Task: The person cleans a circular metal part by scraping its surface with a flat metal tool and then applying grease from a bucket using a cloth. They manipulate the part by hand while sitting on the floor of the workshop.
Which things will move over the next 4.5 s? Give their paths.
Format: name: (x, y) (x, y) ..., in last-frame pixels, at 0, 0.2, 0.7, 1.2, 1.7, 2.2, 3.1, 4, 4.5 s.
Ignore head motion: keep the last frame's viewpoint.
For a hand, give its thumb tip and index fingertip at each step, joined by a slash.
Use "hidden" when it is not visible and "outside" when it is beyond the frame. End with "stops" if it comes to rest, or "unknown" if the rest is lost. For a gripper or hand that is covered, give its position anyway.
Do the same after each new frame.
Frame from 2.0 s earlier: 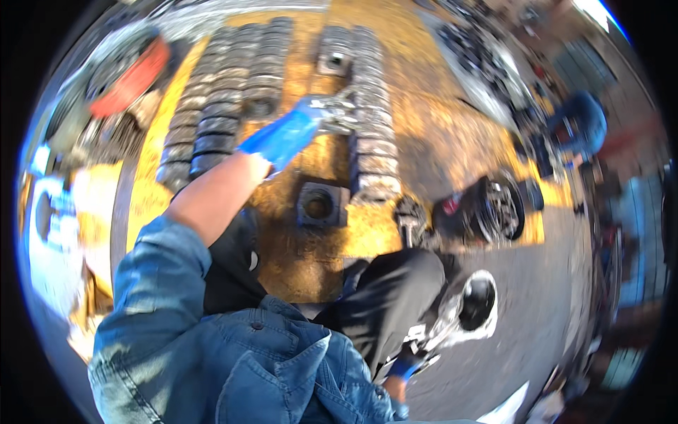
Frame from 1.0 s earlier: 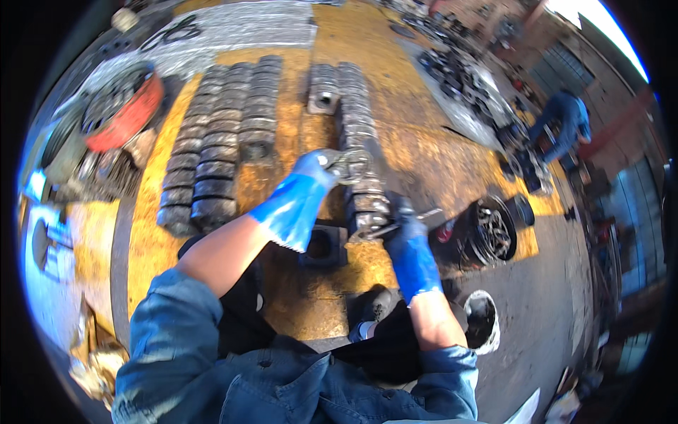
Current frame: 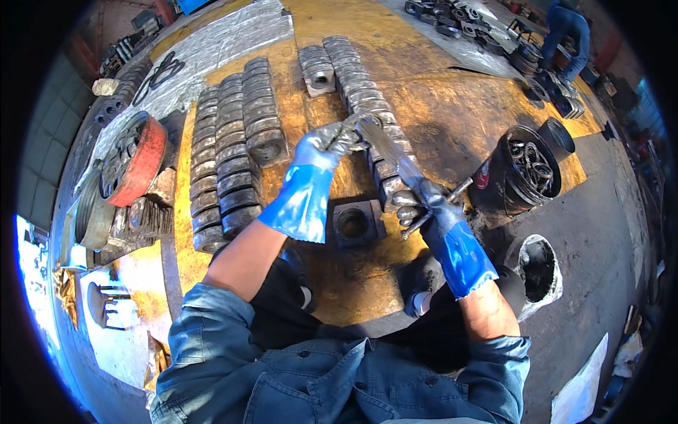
bunch of metal rings: (363, 128) (367, 129) (374, 138) (354, 161) (347, 163) (341, 157) (340, 127) stops
flat metal scraper with T-handle: (400, 164) (401, 159) (395, 162) (380, 183) (377, 183) (379, 173) (388, 164) (404, 170) (385, 174)
left hand: (352, 140)/(352, 128) (346, 134)/(352, 130) (355, 137)/(351, 128) (353, 152)/(354, 154) (349, 158)/(345, 164) (335, 153)/(332, 159) (331, 136)/(333, 129) (324, 138)/(325, 129) (318, 129)/(324, 125)
right hand: (421, 187)/(410, 190) (423, 187)/(412, 188) (409, 192)/(408, 176) (396, 212)/(392, 186) (395, 210)/(391, 191) (417, 218)/(405, 184) (414, 188)/(405, 188) (438, 177)/(423, 188) (437, 184)/(423, 181)

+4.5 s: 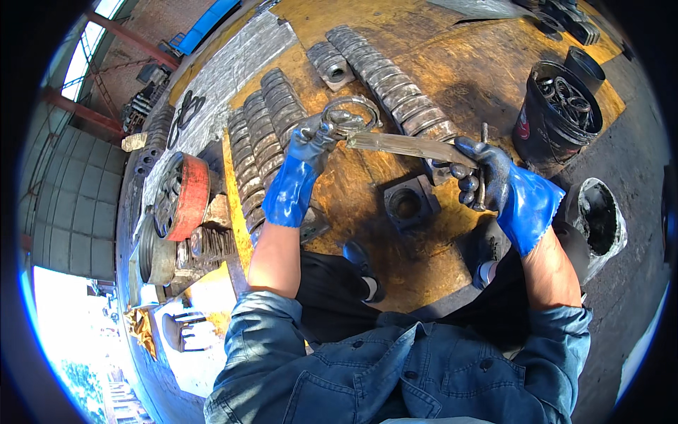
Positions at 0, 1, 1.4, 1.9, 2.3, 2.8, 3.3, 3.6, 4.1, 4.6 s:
bunch of metal rings: (351, 114) (335, 96) (339, 102) (350, 97) (380, 117) (384, 123) (360, 122) stops
flat metal scraper with T-handle: (410, 147) (399, 143) (413, 115) (423, 128) (434, 124) (436, 123) (434, 107) (512, 64) (601, 228) (576, 223)
left hand: (331, 123)/(338, 117) (317, 113)/(330, 99) (321, 120)/(334, 108) (342, 116)/(348, 104) (365, 128)/(374, 120) (373, 137)/(375, 125) (342, 129)/(347, 120) (338, 128)/(343, 121) (345, 124)/(349, 119) (347, 128)/(350, 122)
right hand: (467, 145)/(450, 145) (459, 144)/(434, 157) (478, 128)/(451, 138) (461, 141)/(433, 141) (466, 140)/(435, 142) (473, 134)/(450, 137) (491, 131)/(470, 123) (553, 97)/(535, 94) (596, 228)/(595, 228) (554, 267)/(559, 259)

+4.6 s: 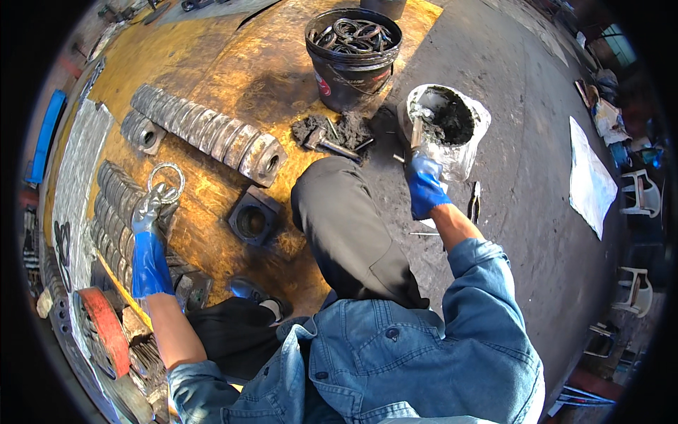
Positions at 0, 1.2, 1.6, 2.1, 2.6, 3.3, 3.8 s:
bunch of metal rings: (165, 182) (181, 177) (178, 172) (175, 197) (183, 194) (147, 183) (171, 190)
flat metal scraper with T-handle: (416, 136) (423, 173) (380, 49) (184, 184) (196, 175) (193, 177) (201, 174)
left hand: (156, 195)/(159, 187) (171, 191)/(174, 182) (166, 186)/(171, 175) (168, 202)/(172, 196) (175, 199)/(180, 194) (150, 197)/(146, 187) (168, 203)/(168, 194)
right hand: (419, 185)/(418, 176) (438, 193)/(432, 199) (416, 78)/(398, 82) (225, 169)/(203, 165) (236, 161)/(219, 158) (221, 172)/(220, 182) (224, 172)/(221, 172)

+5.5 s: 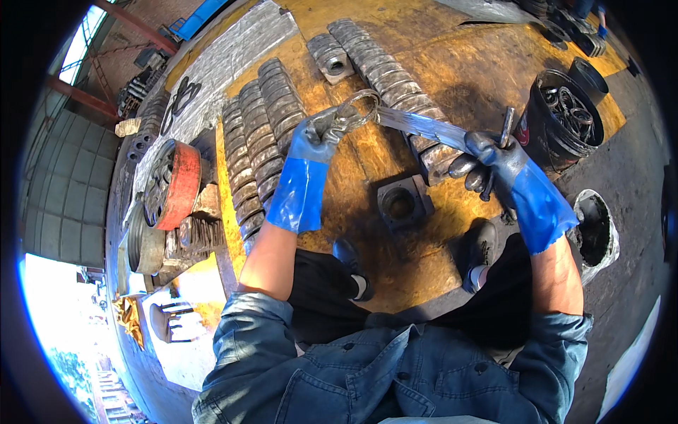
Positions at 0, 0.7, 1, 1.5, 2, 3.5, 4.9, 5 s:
bunch of metal rings: (359, 108) (352, 112) (350, 106) (336, 92) (343, 94) (352, 108) (334, 87) (334, 87)
flat metal scraper with T-handle: (430, 129) (421, 145) (413, 145) (421, 135) (421, 138) (421, 122) (412, 130) (410, 130)
left hand: (339, 125)/(339, 113) (311, 128)/(326, 115) (330, 121)/(339, 109) (323, 107)/(333, 96) (330, 111)/(335, 99) (341, 120)/(343, 112) (331, 125)/(323, 99) (331, 128)/(324, 100)
right hand: (472, 135)/(458, 146) (478, 131)/(459, 153) (473, 137)/(453, 155) (480, 129)/(452, 154) (481, 134)/(454, 154) (457, 165)/(451, 141) (468, 146)/(444, 145) (468, 145)/(443, 145)

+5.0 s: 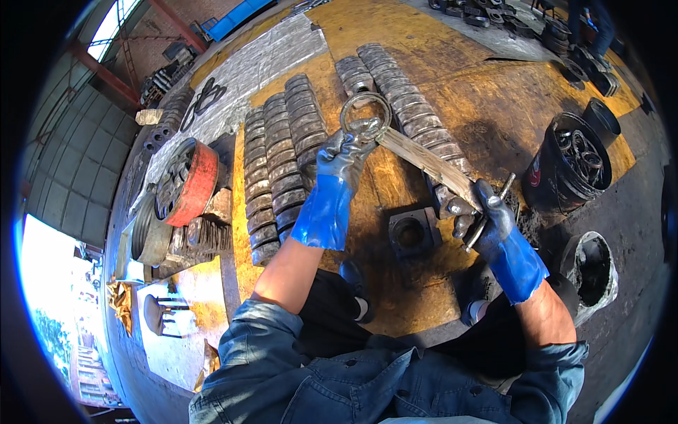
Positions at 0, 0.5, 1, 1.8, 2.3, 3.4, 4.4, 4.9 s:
bunch of metal rings: (366, 117) (380, 135) (386, 161) (392, 174) (535, 151) hidden hidden hidden
flat metal scraper with T-handle: (431, 166) (444, 158) (442, 175) (492, 152) (570, 142) (654, 227) (568, 328) (639, 275)
left hand: (359, 155)/(354, 127) (364, 145)/(372, 138) (371, 175)/(374, 166) (363, 162)/(376, 164) (521, 151)/(522, 141) (392, 150)/(391, 140) (395, 222)/(402, 219) (391, 219)/(395, 217)
right hand: (483, 186)/(460, 183) (495, 172)/(475, 179) (488, 186)/(471, 194) (536, 186)/(500, 182) (585, 196)/(567, 184) (642, 263)/(637, 247) (561, 350)/(562, 347) (620, 308)/(626, 296)

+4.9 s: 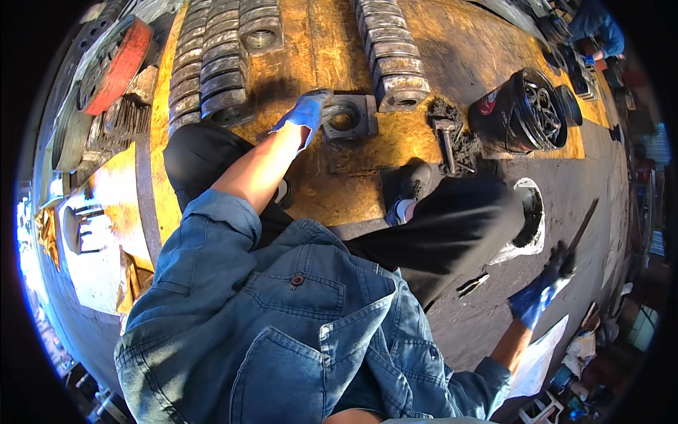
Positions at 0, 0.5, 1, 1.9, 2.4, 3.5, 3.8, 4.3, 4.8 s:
flat metal scraper with T-handle: (579, 233) (399, 92) (396, 99) (348, 128) (341, 126) stops
square metal housing with round bore: (347, 117) (354, 117) (356, 123) (354, 123) (348, 123) (341, 128) (346, 132) (343, 125) (342, 122)
bent wire hook tool: hidden hidden hidden hidden hidden hidden hidden (471, 109) (419, 131)
left hand: (329, 94)/(333, 93) (343, 129)/(345, 132) (346, 132)/(345, 136) (324, 127)/(321, 128) (324, 123)/(321, 125) (318, 120)/(312, 124) (318, 127)/(311, 129) stops
right hand: (556, 254)/(563, 247) (414, 127)/(414, 111) (411, 119)/(410, 114) (355, 145)/(356, 139) (341, 145)/(343, 146) (467, 172)/(470, 175) (470, 176)/(474, 177) (484, 127)/(485, 126) (423, 150)/(417, 145)

